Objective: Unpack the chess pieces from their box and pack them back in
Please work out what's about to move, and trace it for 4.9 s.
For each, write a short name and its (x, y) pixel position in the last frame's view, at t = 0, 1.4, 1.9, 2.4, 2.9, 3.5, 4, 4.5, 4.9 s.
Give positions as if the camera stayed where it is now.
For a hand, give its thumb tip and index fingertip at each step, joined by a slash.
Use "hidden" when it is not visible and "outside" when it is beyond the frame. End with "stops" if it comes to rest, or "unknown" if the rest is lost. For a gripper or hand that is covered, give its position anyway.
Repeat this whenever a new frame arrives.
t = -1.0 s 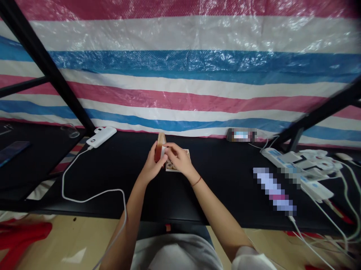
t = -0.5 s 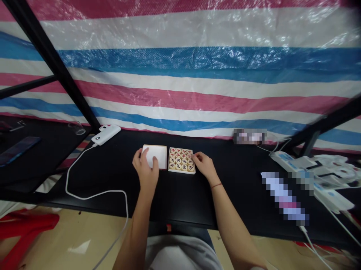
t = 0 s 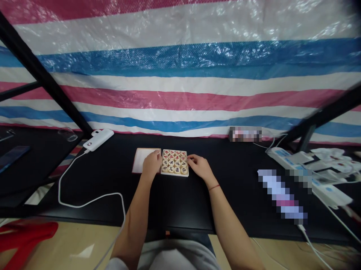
round wooden chess piece: hidden hidden (150, 151) (159, 148) (171, 149) (193, 148) stops
left hand: (158, 153)/(160, 151) (155, 153)/(155, 152) (153, 148)/(154, 148) (158, 146)/(158, 145) (159, 148)/(159, 146) (154, 153)/(154, 152) (155, 153)/(155, 153) (154, 153)/(157, 154) (165, 151)/(162, 149)
right hand: (188, 160)/(185, 160) (175, 160)/(174, 159) unknown

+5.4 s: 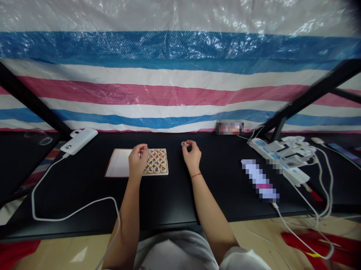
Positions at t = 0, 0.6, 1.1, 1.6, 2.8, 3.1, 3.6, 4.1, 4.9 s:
round wooden chess piece: (187, 143) (184, 142) (178, 139) stops
round wooden chess piece: hidden hidden hidden hidden hidden (157, 147) (184, 142) (183, 141) hidden
round wooden chess piece: hidden hidden hidden hidden hidden hidden (150, 142) (158, 145) (182, 140)
left hand: (146, 147)/(147, 146) (143, 143)/(145, 142) (140, 148)/(141, 149) (143, 149)/(144, 149) (152, 151)/(151, 153) (156, 147)/(156, 146) (152, 143)/(149, 140) (159, 148)/(156, 142) (157, 149)/(158, 142)
right hand: (185, 145)/(185, 142) (183, 144)/(183, 143) (178, 142)/(178, 140) (178, 142)/(178, 141) (165, 146)/(165, 145) (157, 154)/(157, 145) (185, 142)/(185, 142) stops

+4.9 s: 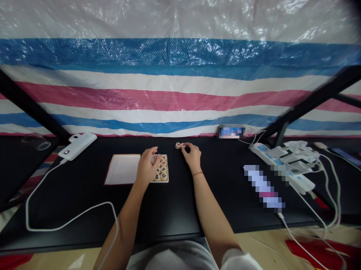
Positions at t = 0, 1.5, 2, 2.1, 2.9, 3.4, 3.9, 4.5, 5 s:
round wooden chess piece: hidden (161, 154) (188, 146) (187, 147) (186, 145) hidden hidden hidden hidden
round wooden chess piece: hidden hidden (149, 148) (151, 148) (172, 147) (187, 145) stops
left hand: (157, 155)/(158, 148) (160, 153)/(159, 153) (151, 151)/(149, 144) (153, 152)/(150, 145) (164, 159)/(163, 148) (162, 157)/(161, 146) (153, 156)/(154, 147) (162, 158)/(159, 160) (161, 154)/(160, 151)
right hand: (183, 147)/(183, 145) (160, 158)/(159, 151) (188, 148)/(189, 147) (187, 148)/(187, 148) (172, 150)/(173, 146) (186, 148)/(186, 146) (188, 146)/(189, 143) (166, 153)/(164, 155) (163, 157)/(161, 151)

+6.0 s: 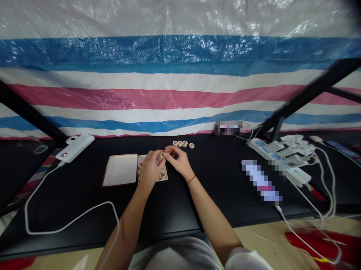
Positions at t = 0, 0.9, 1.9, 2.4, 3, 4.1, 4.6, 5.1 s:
round wooden chess piece: (163, 153) (191, 144) stops
round wooden chess piece: hidden hidden hidden hidden hidden (159, 155) (175, 148) (175, 149)
left hand: (163, 157)/(162, 152) (161, 156)/(162, 149) (140, 158)/(142, 161) (144, 159)/(145, 165) (146, 158)/(146, 155) (159, 159)/(160, 152) (155, 155)/(156, 149) (152, 154)/(154, 150)
right hand: (166, 153)/(165, 150) (192, 146)/(192, 145) (161, 154)/(161, 160) (161, 154)/(162, 161) (163, 153)/(161, 153) (163, 156)/(164, 151) (176, 150)/(176, 146) (176, 151)/(175, 150)

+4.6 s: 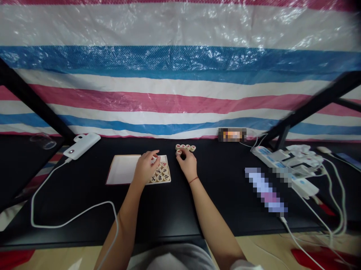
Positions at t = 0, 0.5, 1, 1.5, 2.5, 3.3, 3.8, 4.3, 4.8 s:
round wooden chess piece: hidden hidden hidden (152, 162) (184, 154) hidden hidden hidden hidden
round wooden chess piece: hidden hidden hidden hidden (149, 150) (185, 153) stops
left hand: (158, 157)/(160, 151) (156, 156)/(158, 152) (153, 162)/(152, 166) (153, 162)/(152, 162) (153, 153)/(150, 146) (159, 158)/(162, 153) (154, 158)/(156, 156) (159, 163)/(158, 167) (160, 155)/(159, 155)
right hand: (180, 154)/(179, 150) (179, 155)/(179, 153) (169, 156)/(166, 157) (166, 157)/(164, 161) (183, 153)/(181, 152) (186, 155)/(186, 154) (183, 153)/(183, 150) (167, 159)/(164, 160) (165, 162)/(164, 157)

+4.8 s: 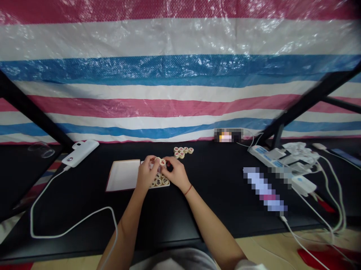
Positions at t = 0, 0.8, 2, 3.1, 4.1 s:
round wooden chess piece: (162, 162) (187, 157) hidden hidden hidden
round wooden chess piece: hidden (165, 163) (187, 155) stops
round wooden chess piece: hidden hidden hidden (164, 163) (193, 156)
left hand: (158, 159)/(157, 159) (164, 166)/(165, 160) (160, 164)/(161, 156) (164, 163)/(164, 160) (167, 168)/(170, 163)
right hand: (163, 166)/(162, 160) (165, 165)/(165, 162) (188, 157)/(189, 154) (164, 168)/(162, 162) (166, 166)/(167, 162)

